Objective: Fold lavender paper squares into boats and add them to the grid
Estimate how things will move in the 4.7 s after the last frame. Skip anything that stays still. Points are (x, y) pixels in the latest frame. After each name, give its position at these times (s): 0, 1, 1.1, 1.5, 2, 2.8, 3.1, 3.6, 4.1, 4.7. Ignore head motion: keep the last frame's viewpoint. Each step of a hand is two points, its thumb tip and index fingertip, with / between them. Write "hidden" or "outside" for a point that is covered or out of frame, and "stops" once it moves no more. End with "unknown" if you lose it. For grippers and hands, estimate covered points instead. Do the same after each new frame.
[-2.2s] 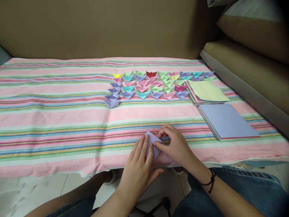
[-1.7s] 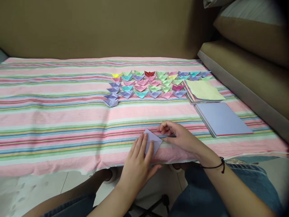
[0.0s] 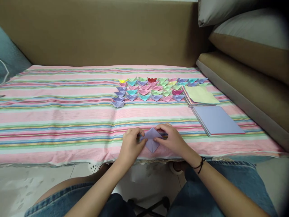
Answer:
folded lavender paper: (152, 139) (153, 134) (153, 134) (153, 133) (148, 129) (150, 137) (150, 141) stops
left hand: (145, 139)/(144, 137) (153, 134)/(138, 129) (152, 134)/(137, 129) (149, 132)/(138, 125) (141, 129)/(136, 122) (144, 136)/(146, 135) (143, 141)/(148, 139) (145, 147)/(146, 141) (145, 145)/(146, 141) (134, 138)/(140, 139)
right hand: (156, 138)/(154, 133) (154, 135)/(162, 124) (155, 134)/(163, 123) (161, 131)/(167, 121) (164, 126)/(167, 121) (156, 134)/(157, 131) (157, 136)/(154, 135) (157, 148)/(153, 141) (158, 142)/(153, 142) (154, 134)/(155, 138)

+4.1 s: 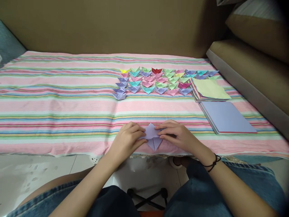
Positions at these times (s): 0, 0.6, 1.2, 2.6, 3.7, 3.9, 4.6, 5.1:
left hand: (147, 141)/(148, 137) (135, 133)/(142, 134) (160, 156)/(154, 134) (160, 155)/(158, 135) (138, 146)/(139, 136) (144, 143)/(146, 134) (154, 148)/(152, 138) (143, 143)/(144, 138)
right hand: (161, 138)/(156, 137) (157, 129)/(158, 133) (157, 130)/(155, 125) (166, 132)/(161, 125) (160, 132)/(152, 127) (159, 131)/(152, 127) (157, 133)/(154, 127) (164, 132)/(158, 127)

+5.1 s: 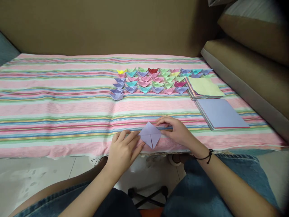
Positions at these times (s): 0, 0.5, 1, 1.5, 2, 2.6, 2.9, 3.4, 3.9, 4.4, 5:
folded lavender paper: (151, 135) (150, 136) (151, 136) (151, 135) (146, 135) (150, 131) (153, 136) stops
left hand: (141, 142)/(142, 137) (143, 136)/(140, 133) (148, 138)/(143, 124) (150, 135)/(140, 123) (150, 135)/(137, 121) (142, 130)/(134, 118) (146, 133)/(138, 123) (149, 141)/(152, 139) (150, 134)/(144, 136) (149, 133)/(143, 137) (150, 135)/(147, 129)
right hand: (162, 131)/(156, 126) (155, 131)/(153, 127) (154, 136)/(153, 120) (153, 135)/(155, 117) (155, 134)/(160, 116) (161, 128)/(167, 114) (157, 132)/(160, 119) (157, 132)/(156, 128) (155, 133)/(153, 128) (154, 133)/(152, 127) (153, 130)/(158, 125)

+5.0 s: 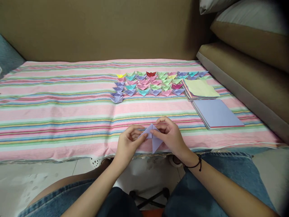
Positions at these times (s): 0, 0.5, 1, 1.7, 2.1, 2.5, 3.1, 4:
left hand: (149, 135)/(145, 129) (149, 135)/(149, 128) (151, 137)/(151, 131) (153, 137)/(145, 128) (149, 135)/(148, 127) (148, 135)/(147, 128) (153, 140)/(144, 123) (147, 133)/(149, 129)
right hand: (151, 130)/(156, 125) (151, 130)/(152, 126) (152, 130)/(154, 131) (153, 128)/(158, 132) (156, 126)/(160, 131) (155, 126)/(158, 130) (153, 128)/(155, 132) (155, 127)/(157, 130)

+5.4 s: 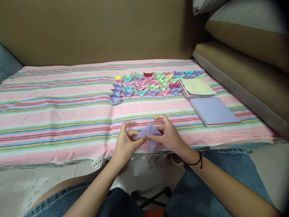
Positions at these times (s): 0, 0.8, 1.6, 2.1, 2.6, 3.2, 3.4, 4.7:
folded lavender paper: (151, 135) (153, 132) (152, 133) (152, 132) (150, 133) (145, 139) (146, 141) (149, 143)
left hand: (148, 137)/(136, 126) (145, 135)/(138, 127) (145, 137)/(145, 119) (144, 136)/(143, 124) (142, 133)/(144, 133) (147, 138)/(146, 128) (147, 136)/(147, 130) (147, 134)/(140, 122)
right hand: (149, 136)/(154, 122) (150, 133)/(157, 120) (150, 137)/(155, 121) (151, 134)/(156, 120) (163, 117)/(151, 120) (154, 133)/(150, 132) (157, 131)/(149, 134) (149, 134)/(151, 134)

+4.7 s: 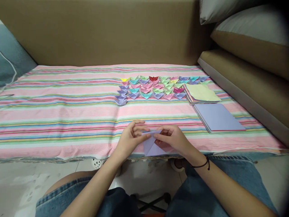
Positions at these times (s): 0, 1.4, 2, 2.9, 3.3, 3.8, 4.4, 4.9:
folded lavender paper: (153, 143) (154, 126) (153, 127) (156, 127) (157, 128) (157, 128) (155, 131) (155, 131)
left hand: (152, 135)/(145, 123) (152, 132)/(147, 131) (153, 131)/(146, 133) (151, 131)/(147, 133) (151, 132)/(147, 134) (152, 133)/(147, 134) (157, 136)/(147, 126) (157, 135)/(148, 126)
right hand: (154, 135)/(155, 136) (157, 131)/(156, 128) (156, 130)/(155, 129) (157, 127)/(159, 129) (157, 127)/(164, 120) (158, 128)/(160, 122) (156, 129)/(157, 128) (156, 130)/(159, 127)

